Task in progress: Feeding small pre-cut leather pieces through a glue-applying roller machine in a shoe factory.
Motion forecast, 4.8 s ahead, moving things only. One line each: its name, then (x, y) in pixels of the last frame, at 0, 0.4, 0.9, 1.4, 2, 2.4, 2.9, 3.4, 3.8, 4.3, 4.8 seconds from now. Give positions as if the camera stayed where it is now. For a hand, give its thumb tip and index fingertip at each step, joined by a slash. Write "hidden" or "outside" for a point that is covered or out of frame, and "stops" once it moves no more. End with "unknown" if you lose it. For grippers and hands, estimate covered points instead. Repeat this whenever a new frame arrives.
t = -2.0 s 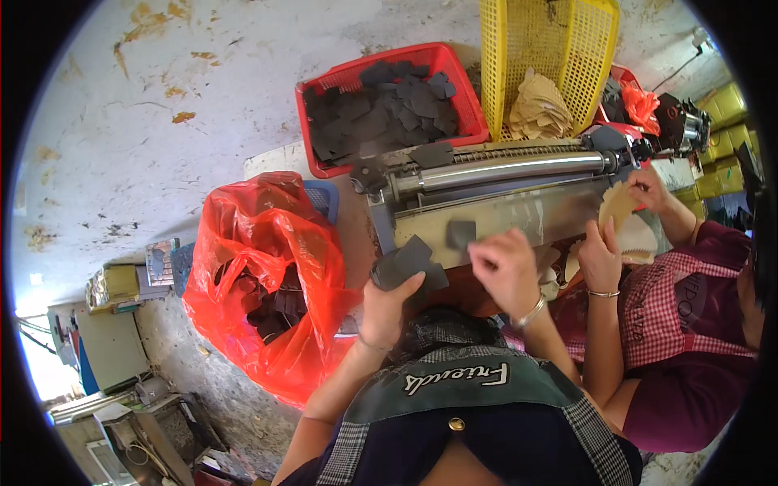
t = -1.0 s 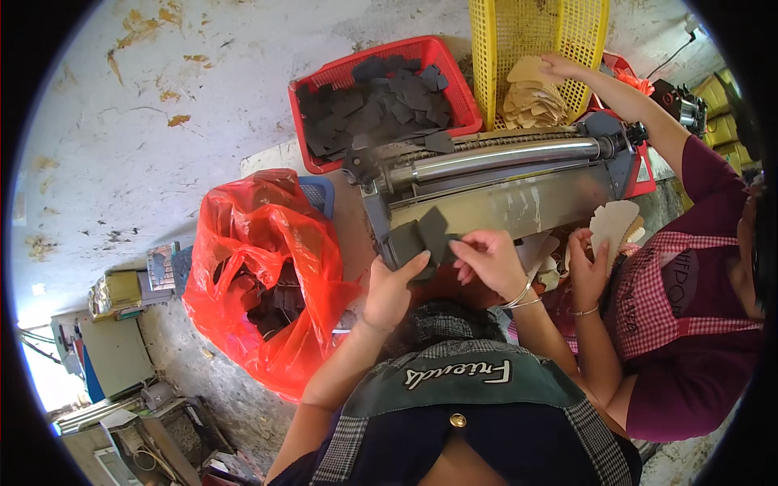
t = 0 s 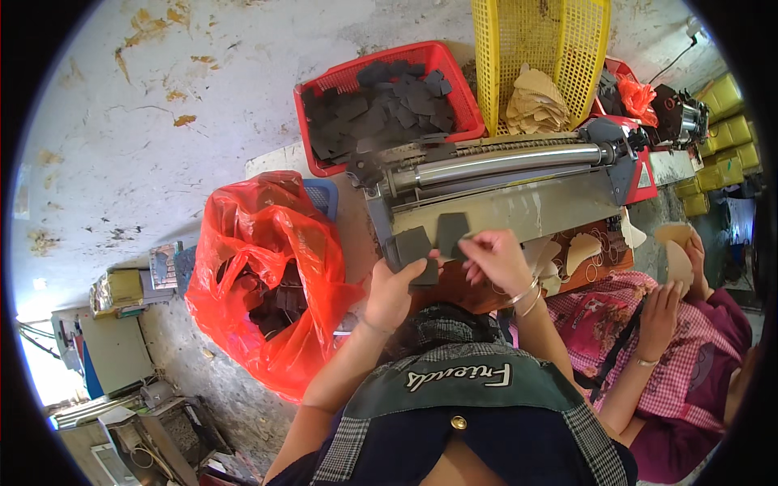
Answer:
thin stack of dark leather pieces: (415, 255) (415, 247) (421, 259) (414, 266) (403, 244) (415, 252) (414, 256) (418, 248) (414, 255) (417, 251) (417, 245)
right hand: (458, 244)/(459, 256) (447, 256)/(448, 265) (420, 129)/(432, 96) (440, 138)/(428, 132) (441, 120)/(443, 119) (473, 247)/(472, 255) (470, 228)/(473, 242) (467, 215)/(473, 231) (462, 228)/(468, 243) (471, 210)/(473, 220) (461, 209)/(462, 225)

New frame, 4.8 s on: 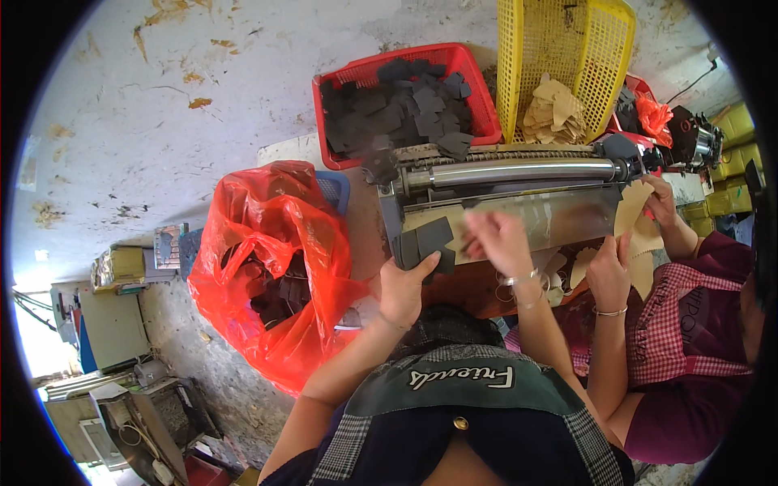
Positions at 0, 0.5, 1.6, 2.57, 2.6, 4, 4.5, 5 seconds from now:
loose clump of dark leather pieces: hidden (455, 147) (455, 147) (455, 147) (455, 147) (455, 147) (432, 132) (480, 102)
left hand: (435, 254)/(433, 245) (429, 251)/(432, 246) (431, 255)/(433, 252) (437, 260)/(433, 252) (439, 262)/(434, 252) (426, 271)/(430, 261) (407, 274)/(411, 265) (395, 268)/(401, 262)
right hand: (471, 215)/(471, 230) (446, 251)/(455, 264) (453, 260)/(456, 267) (463, 261)/(461, 264) (464, 261)/(462, 264) (466, 126)/(483, 121) (452, 149)/(444, 142) (492, 93)/(494, 89)

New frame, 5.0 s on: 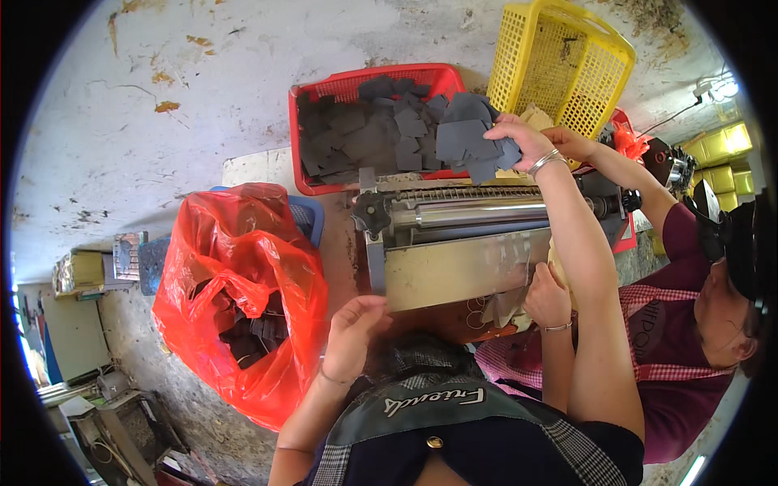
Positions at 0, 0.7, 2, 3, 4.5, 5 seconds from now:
thick bundle of dark leather pieces: hidden hidden (311, 378) (398, 376) (375, 343) (378, 354)
loose clump of dark leather pieces: (474, 137) (363, 99) hidden hidden hidden hidden
left hand: (376, 309)/(382, 302) (328, 362)/(334, 350) (366, 411)/(244, 362) (403, 401)/(383, 328) (380, 359)/(361, 320) (386, 373)/(369, 327)
right hand: (489, 130)/(491, 125) (383, 117)/(373, 93) (349, 355)/(320, 335) (388, 395)/(387, 359) (393, 367)/(396, 363) (400, 364)/(401, 362)

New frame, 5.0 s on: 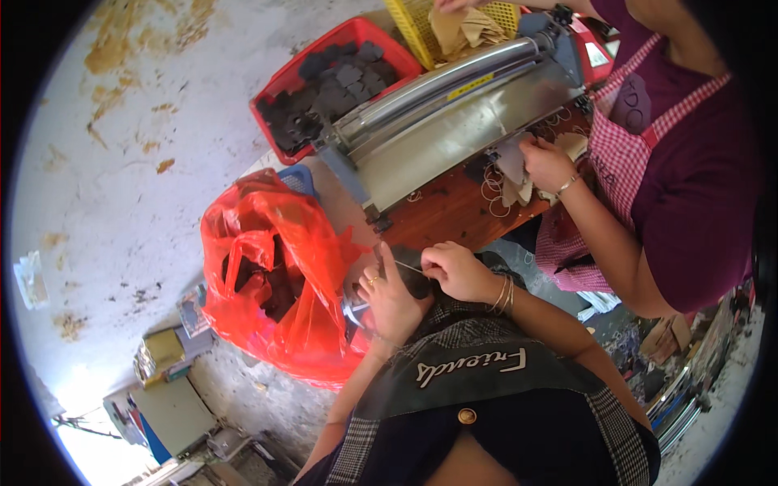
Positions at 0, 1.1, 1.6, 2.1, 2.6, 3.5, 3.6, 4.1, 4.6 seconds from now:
thick bundle of dark leather pieces: (405, 272) (404, 282) (402, 285) (387, 269) (436, 292) (470, 290) (460, 296) (406, 260) (459, 231)
rubber band: (408, 266) (419, 274) (441, 276) (420, 272) (419, 283) (447, 238) (453, 235) (479, 222) (479, 222)
left hand: (425, 292)/(380, 245) (421, 302)/(380, 262) (387, 297)/(399, 272) (353, 269)/(383, 251) (434, 333)/(433, 265) (468, 324)/(458, 265) (457, 341)/(458, 268) (438, 275)/(381, 251) (417, 288)/(368, 269)
right hand: (430, 274)/(429, 270) (430, 284)/(441, 283) (448, 258)/(449, 272) (437, 257)/(439, 265) (438, 237)/(439, 249) (453, 216)/(456, 218) (466, 213)/(467, 219) (405, 270)/(400, 259) (448, 237)/(451, 225)

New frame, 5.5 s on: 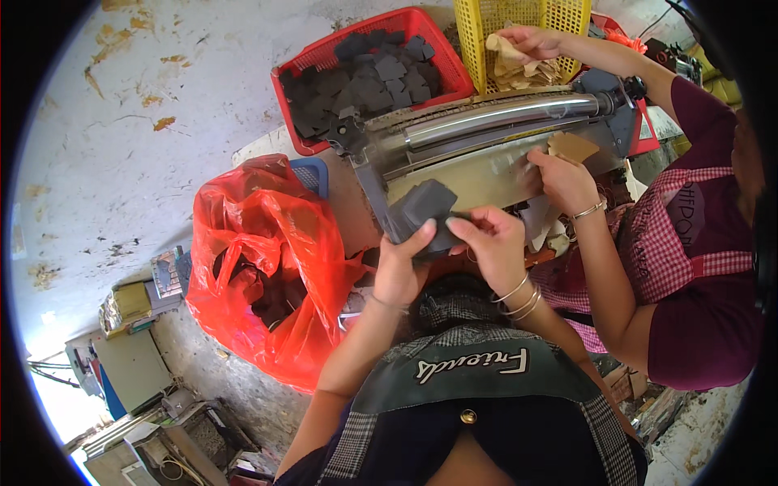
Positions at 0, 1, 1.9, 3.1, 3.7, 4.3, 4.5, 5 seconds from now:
thick bundle of dark leather pieces: (422, 216) (409, 214) (405, 212) (394, 227) (414, 284) (430, 301) stops
left hand: (433, 228)/(424, 202) (418, 225)/(398, 200) (412, 224)/(396, 200) (401, 239)/(389, 213) (422, 303)/(414, 262) (438, 320)/(432, 281) stops
right hand: (458, 221)/(460, 214) (454, 205)/(450, 210) (404, 101)/(416, 89) (424, 59)/(428, 53) (449, 259)/(457, 270) (370, 249)/(378, 260) (371, 244)/(380, 255) (393, 250)/(392, 238)

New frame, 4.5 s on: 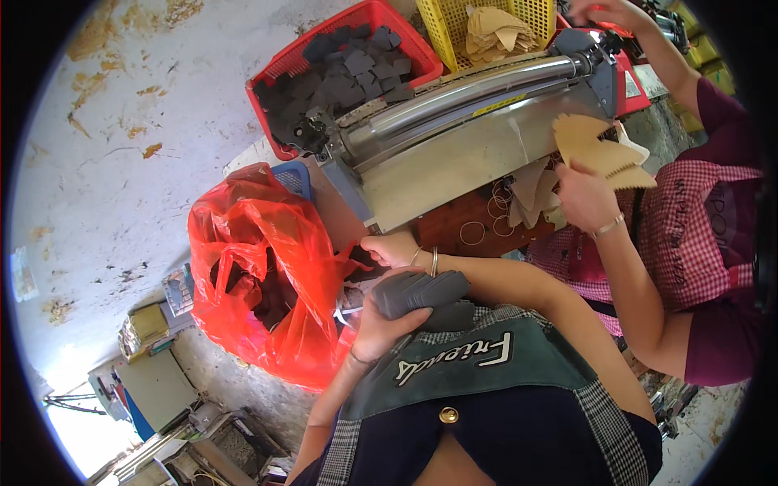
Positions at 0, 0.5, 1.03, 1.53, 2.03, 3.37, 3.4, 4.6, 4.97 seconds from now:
thick bundle of dark leather pieces: (419, 295) (416, 292) (386, 229) (394, 204) (389, 210) (381, 215) (379, 216) (374, 226) (375, 210)
left hand: (426, 315)/(419, 274) (425, 312)/(416, 272) (391, 238)/(381, 215) (397, 211)/(384, 193) (395, 221)/(382, 200) (389, 225)/(375, 205) (389, 224)/(376, 204) (384, 234)/(370, 214) (384, 219)/(368, 199)
right hand: (360, 241)/(371, 251) (380, 245)/(380, 233) (425, 223)/(426, 233) (433, 141)/(436, 157) (453, 184)/(456, 198) (401, 81)/(387, 71) (401, 71)/(391, 65) (366, 66)/(358, 58) (392, 136)/(397, 131)

